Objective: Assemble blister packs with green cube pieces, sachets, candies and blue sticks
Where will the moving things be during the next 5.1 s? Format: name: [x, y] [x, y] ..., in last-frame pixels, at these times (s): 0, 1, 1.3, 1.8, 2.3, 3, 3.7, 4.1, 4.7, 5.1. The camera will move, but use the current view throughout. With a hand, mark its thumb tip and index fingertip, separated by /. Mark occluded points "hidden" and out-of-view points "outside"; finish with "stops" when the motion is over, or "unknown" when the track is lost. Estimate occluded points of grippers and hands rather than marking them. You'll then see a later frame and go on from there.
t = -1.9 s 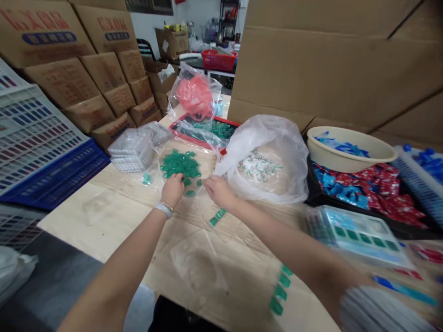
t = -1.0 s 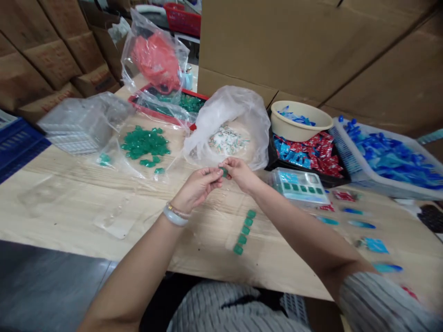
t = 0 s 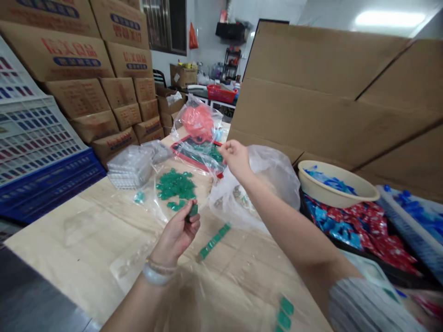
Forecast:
green cube piece: [193, 210] [237, 251] [250, 264] [252, 263] [263, 273] [258, 243] [257, 242] [255, 243] [251, 245] [251, 245]
left hand: [192, 202]/[195, 201] [256, 273]/[256, 259] [256, 277]/[258, 264] [257, 269]/[257, 262] [263, 274]/[265, 272] [254, 239]/[255, 244] [257, 247]/[253, 248] [257, 249]/[257, 247] [181, 207]/[180, 208] [179, 211]/[182, 213]
right hand: [220, 148]/[221, 150] [268, 247]/[267, 249] [265, 241]/[261, 238] [264, 246]/[259, 240] [265, 275]/[266, 276] [262, 248]/[258, 252] [266, 247]/[260, 247] [264, 255]/[256, 256] [222, 146]/[216, 145] [225, 143]/[225, 142]

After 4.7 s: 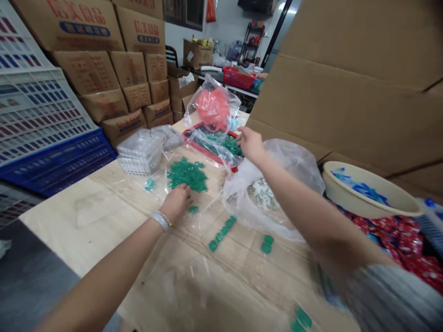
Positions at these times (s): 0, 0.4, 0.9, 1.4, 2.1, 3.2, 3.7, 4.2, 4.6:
green cube piece: hidden hidden hidden hidden [221, 213] [240, 236] [243, 241] [267, 258] [267, 258]
green cube piece: [194, 209] [194, 209] [196, 204] [189, 192] [218, 212] hidden hidden [274, 268] [279, 288]
left hand: [192, 199]/[190, 200] [190, 204]/[193, 206] [195, 211]/[199, 202] [190, 193]/[187, 191] [224, 220]/[223, 217] [262, 259]/[255, 251] [267, 275]/[265, 265] [284, 271]/[278, 277] [291, 299]/[290, 318]
right hand: [243, 137]/[235, 135] [245, 134]/[244, 133] [205, 178]/[208, 184] [229, 137]/[226, 137] [228, 225]/[230, 220] [260, 258]/[250, 247] [265, 270]/[258, 252] [291, 285]/[284, 270] [293, 306]/[286, 291]

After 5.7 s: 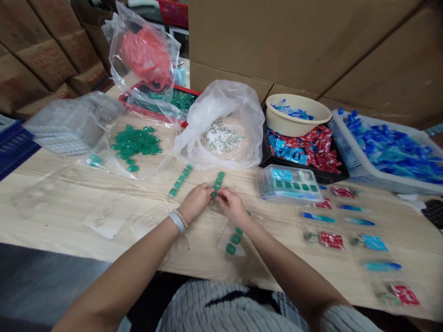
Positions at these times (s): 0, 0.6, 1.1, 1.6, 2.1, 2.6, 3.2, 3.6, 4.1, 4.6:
green cube piece: hidden hidden [130, 162] [151, 173] [201, 195] [210, 202] stops
green cube piece: hidden [129, 167] [108, 167] [134, 179] [164, 193] [191, 205] [185, 214] [175, 177] [159, 111] [150, 109]
left hand: [212, 196]/[215, 197] [127, 164]/[128, 164] [113, 166]/[116, 160] [143, 174]/[144, 171] [195, 197]/[202, 194] [191, 210]/[197, 197] [189, 218]/[194, 211] [201, 220]/[203, 222] [167, 107]/[169, 112] [155, 114]/[156, 106]
right hand: [218, 198]/[215, 195] [202, 169]/[197, 167] [127, 161]/[128, 163] [141, 173]/[146, 171] [198, 197]/[201, 194] [212, 205]/[206, 208] [214, 212]/[211, 205] [210, 219]/[209, 222] [189, 117]/[190, 121] [174, 91]/[169, 88]

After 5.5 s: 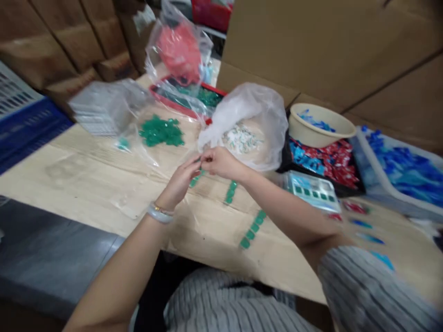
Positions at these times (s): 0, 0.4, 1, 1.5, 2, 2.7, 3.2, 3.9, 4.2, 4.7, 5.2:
green cube piece: [206, 160] [212, 186] [180, 221] [172, 207] [166, 208] [173, 208] stops
green cube piece: hidden hidden hidden hidden hidden hidden hidden [135, 148] [139, 139] [167, 177] [175, 215]
left hand: [202, 166]/[207, 157] [217, 186]/[220, 184] [183, 219]/[186, 219] [153, 223]/[157, 211] [160, 225]/[155, 207] [161, 224]/[167, 209] [146, 133]/[149, 135] [131, 147]/[132, 141] [136, 140]/[138, 137] [159, 179]/[162, 184] [165, 216]/[169, 219]
right hand: [203, 168]/[204, 173] [218, 190]/[218, 196] [180, 227]/[175, 216] [164, 216]/[172, 210] [162, 214]/[164, 207] [174, 212]/[172, 211] [157, 131]/[153, 133] [155, 138]/[153, 139] [152, 140]/[152, 142] [165, 178]/[167, 179] [180, 213]/[179, 217]

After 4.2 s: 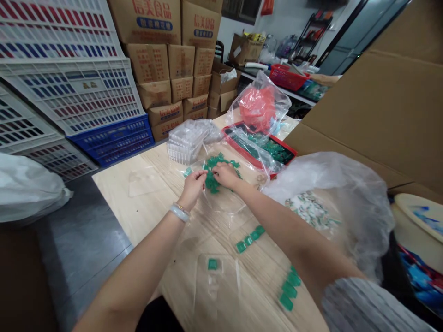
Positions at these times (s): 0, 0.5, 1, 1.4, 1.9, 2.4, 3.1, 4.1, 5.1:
green cube piece: [207, 172] [224, 226] [212, 270] [205, 279] [216, 282] stops
green cube piece: hidden hidden hidden hidden [249, 237] [250, 241] [246, 253] [231, 284] [217, 299]
left hand: [207, 174]/[208, 171] [225, 239]/[224, 243] [207, 278]/[209, 282] [199, 260]/[213, 272] [238, 198]/[235, 204] [257, 254]/[258, 252] [250, 261]/[250, 251] [235, 288]/[232, 298] [217, 182]/[220, 182]
right hand: [216, 174]/[214, 175] [226, 234]/[228, 236] [223, 281]/[221, 286] [220, 297]/[212, 286] [251, 248]/[252, 240] [254, 254]/[254, 243] [252, 268]/[253, 260] [238, 304]/[233, 289] [235, 193]/[226, 189]

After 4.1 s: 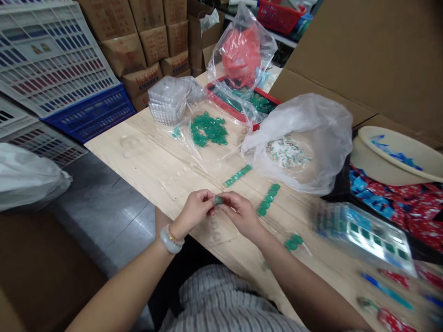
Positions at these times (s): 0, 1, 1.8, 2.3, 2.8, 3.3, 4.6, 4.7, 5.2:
green cube piece: [217, 200] [211, 217] [211, 217] [211, 217] [211, 217] [211, 217] [211, 217] [211, 217] hidden
green cube piece: hidden hidden hidden hidden [225, 128] [218, 161] [210, 231] [210, 230] [211, 238]
green cube piece: hidden hidden hidden hidden [214, 131] [207, 164] [199, 222] [200, 222] [210, 223]
left hand: [218, 198]/[217, 205] [201, 132]/[204, 133] [211, 134]/[212, 134] [207, 133]/[209, 131] [217, 125]/[220, 128] [216, 162]/[218, 160] [202, 226]/[206, 217] [202, 227]/[207, 217] [210, 228]/[212, 218]
right hand: [220, 205]/[217, 199] [217, 139]/[210, 138] [225, 138]/[223, 135] [218, 134]/[216, 133] [224, 128]/[224, 133] [221, 159]/[222, 169] [215, 233]/[209, 232] stops

